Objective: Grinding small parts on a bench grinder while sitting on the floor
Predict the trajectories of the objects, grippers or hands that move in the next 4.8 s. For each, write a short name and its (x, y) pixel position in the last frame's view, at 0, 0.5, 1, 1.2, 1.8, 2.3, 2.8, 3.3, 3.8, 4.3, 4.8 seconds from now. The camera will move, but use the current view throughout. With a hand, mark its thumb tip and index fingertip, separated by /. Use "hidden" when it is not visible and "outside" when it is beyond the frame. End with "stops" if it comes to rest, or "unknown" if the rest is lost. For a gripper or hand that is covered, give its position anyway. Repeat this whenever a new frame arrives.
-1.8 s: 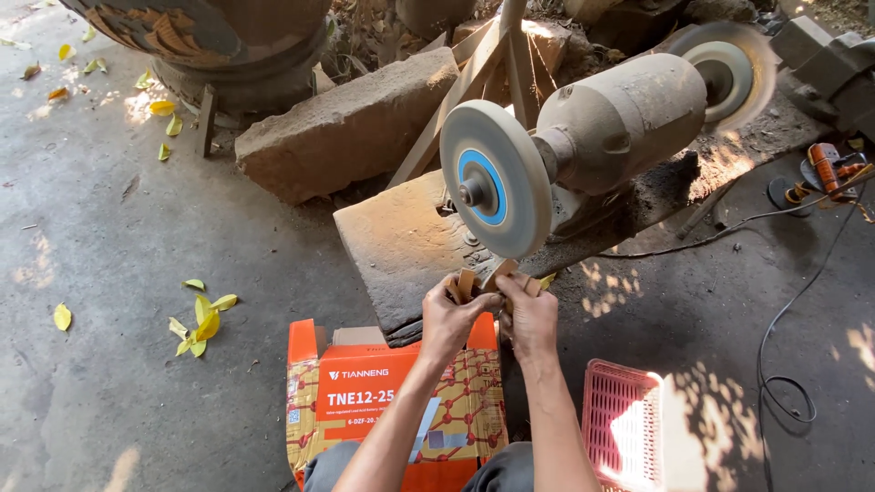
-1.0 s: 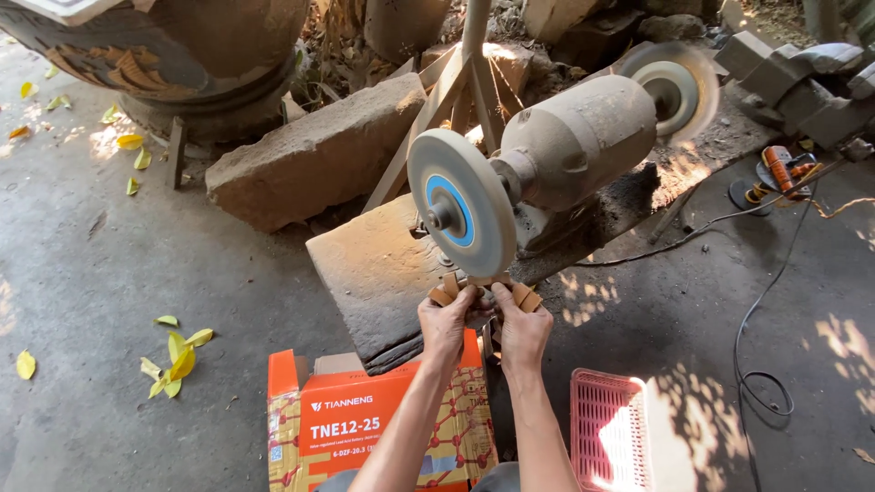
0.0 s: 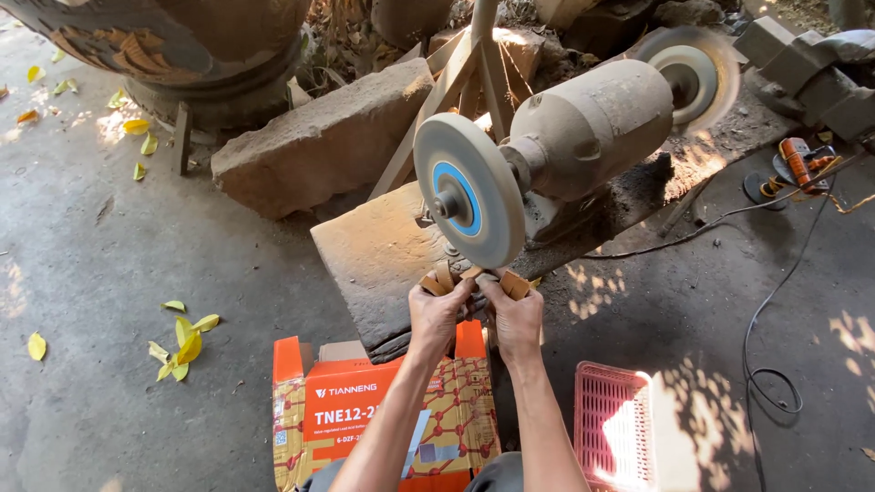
small curved tan piece: (474, 273) (480, 279) (476, 282) (473, 279) (502, 292) (624, 461) hidden hidden hidden hidden hidden
small bunch of curved tan pieces: (514, 284) (521, 289) (518, 293) (509, 294) (536, 301) (624, 467) (615, 463) (598, 454) stops
small curved tan piece: (444, 276) (454, 279) (449, 284) (444, 284) (477, 305) (530, 332) (532, 337) (489, 293) (490, 284) stops
small curved tan piece: (432, 286) (441, 287) (435, 292) (430, 293) (462, 314) (506, 332) (490, 341) (458, 317) hidden hidden hidden
left hand: (471, 281)/(464, 282) (480, 281)/(473, 283) (475, 287)/(467, 288) (468, 289)/(461, 289) (502, 313)/(490, 320) (542, 341)/(544, 340) (538, 351)/(536, 342) (494, 312)/(489, 305) (496, 298)/(489, 301) stops
right hand: (471, 279)/(484, 267) (475, 279)/(490, 267) (477, 284)/(487, 273) (468, 292)/(479, 280) (510, 292)/(515, 295) (632, 440)/(635, 451) (630, 383)/(632, 376) (495, 295)/(495, 290) (493, 288)/(492, 283) stops

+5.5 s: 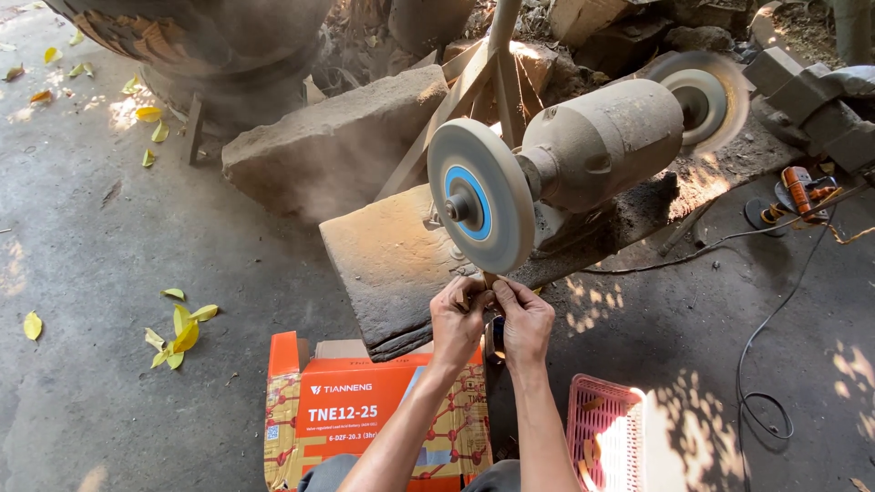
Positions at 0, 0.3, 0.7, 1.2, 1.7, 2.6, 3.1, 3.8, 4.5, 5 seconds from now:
left hand: (495, 293)/(490, 298) (497, 294)/(492, 298) (497, 293)/(493, 298) (499, 292)/(495, 299) (496, 293)/(491, 300) (477, 292)/(479, 294) (482, 288)/(470, 298) (496, 281)/(490, 284) (478, 287)/(469, 288) (481, 289)/(469, 292)
right hand: (495, 284)/(498, 280) (496, 284)/(499, 280) (498, 283)/(500, 280) (502, 283)/(504, 280) (496, 284)/(498, 281) (480, 284)/(480, 283) (489, 282)/(493, 277) (508, 275)/(509, 276) (489, 283)/(486, 271) (483, 294)/(478, 272)

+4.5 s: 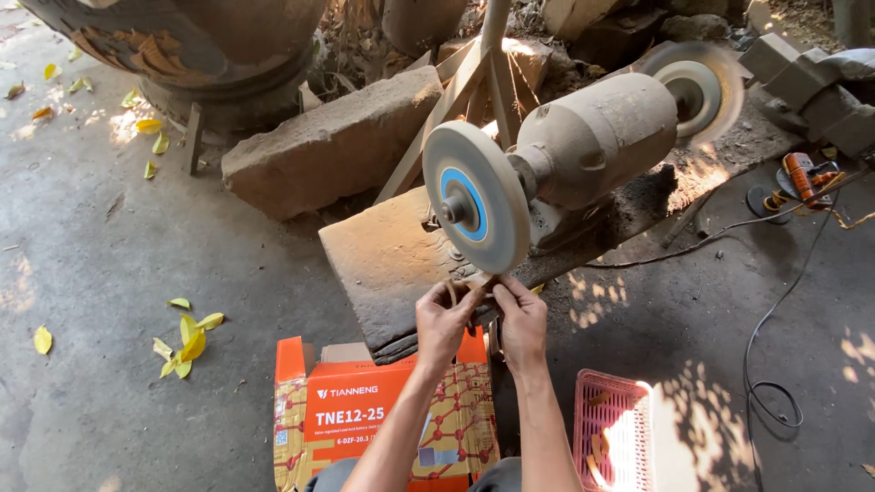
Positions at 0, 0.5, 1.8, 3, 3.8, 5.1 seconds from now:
small curved tan piece: (483, 280) (480, 279) (500, 279) (477, 276) (481, 276) (501, 302)
left hand: (479, 288)/(471, 290) (482, 290)/(471, 293) (479, 294)/(470, 291) (461, 285)/(456, 272) (479, 286)/(467, 284) (483, 296)/(483, 305)
right hand: (490, 284)/(486, 272) (484, 296)/(479, 274) (489, 288)/(492, 284) (486, 279)/(488, 280) (485, 288)/(487, 270) (509, 287)/(513, 290)

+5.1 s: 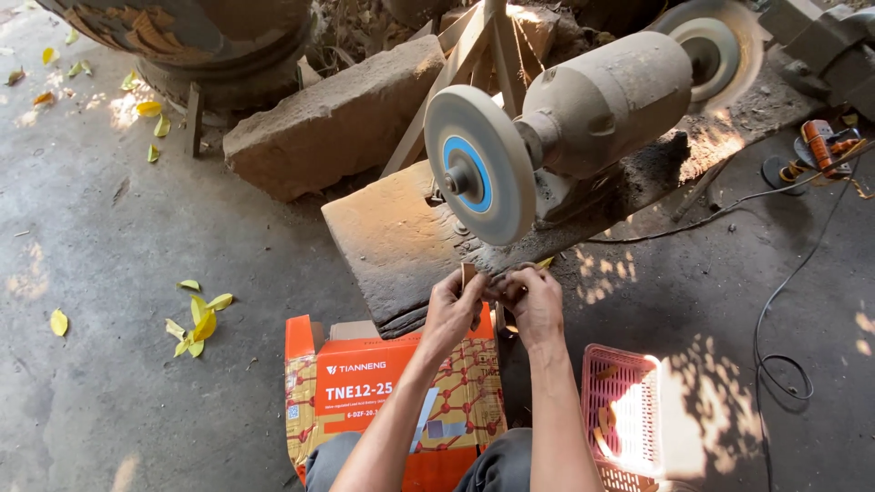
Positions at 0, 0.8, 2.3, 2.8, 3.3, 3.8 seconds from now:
small curved tan piece: (503, 284) (533, 286) (526, 283) stops
small curved tan piece: (468, 276) (496, 270) (491, 264) (495, 263) (499, 264) (493, 261)
left hand: (485, 278)/(485, 287) (505, 286)/(502, 284) (497, 277)/(495, 279) stops
right hand: (512, 269)/(515, 271) (494, 270)/(496, 267) (488, 264)/(488, 266) (493, 263)/(491, 268) (501, 263)/(496, 270) (491, 262)/(490, 266)

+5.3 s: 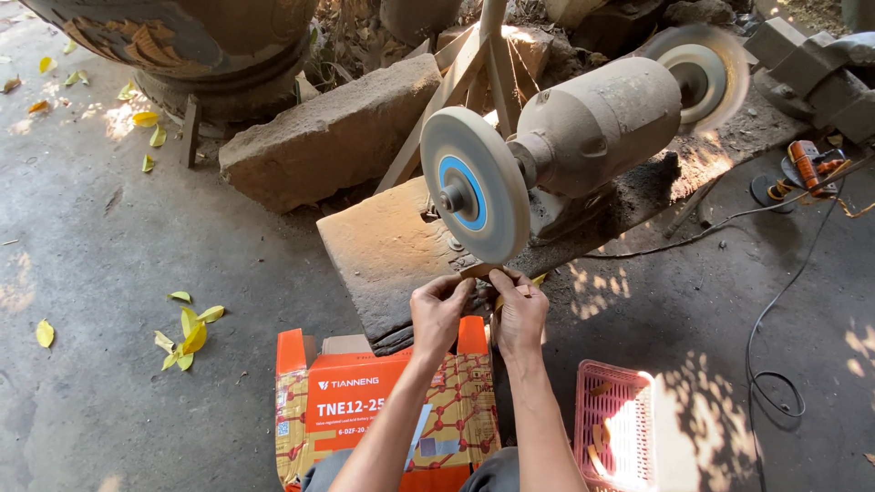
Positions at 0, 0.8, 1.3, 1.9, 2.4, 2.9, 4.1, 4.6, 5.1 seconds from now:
right hand: (492, 272)/(498, 269) (493, 268)/(497, 267) (491, 272)/(490, 261) (490, 276)/(490, 260) (476, 282)/(480, 262) (484, 276)/(485, 268) (481, 268)/(485, 273) (489, 277)/(486, 262) (484, 280)/(480, 268)

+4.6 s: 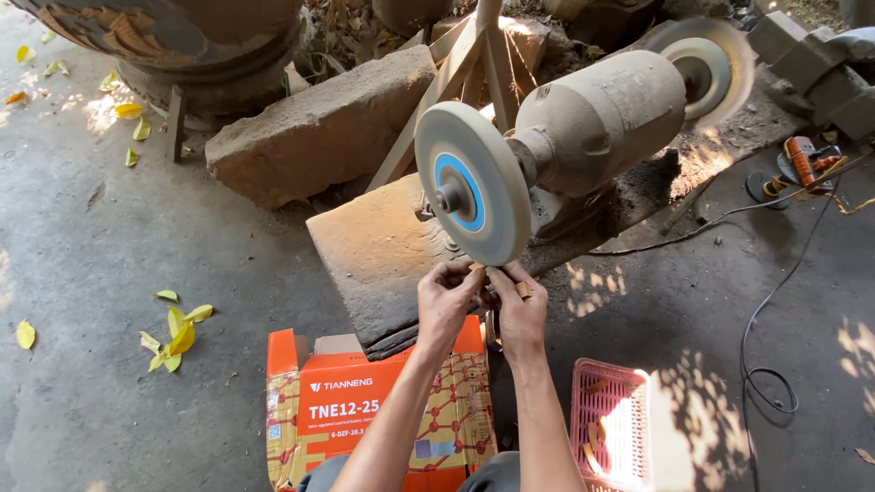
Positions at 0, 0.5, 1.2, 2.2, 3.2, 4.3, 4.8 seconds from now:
small curved tan piece: (522, 288) (518, 289) (518, 292) hidden (629, 425) stops
stack of curved tan pieces: hidden hidden hidden (648, 477) (621, 463) (820, 446) (681, 367)
left hand: (482, 271)/(474, 268) (480, 272)/(472, 269) (481, 274)/(472, 270) (568, 353)/(562, 341) (544, 365)/(540, 353) (664, 418)/(631, 412) (604, 374)/(601, 358)
right hand: (488, 270)/(485, 255) (483, 273)/(480, 260) (485, 270)/(488, 254) (630, 435)/(647, 441) (556, 483)/(573, 467) (615, 437)/(631, 431) (577, 469)/(613, 479)

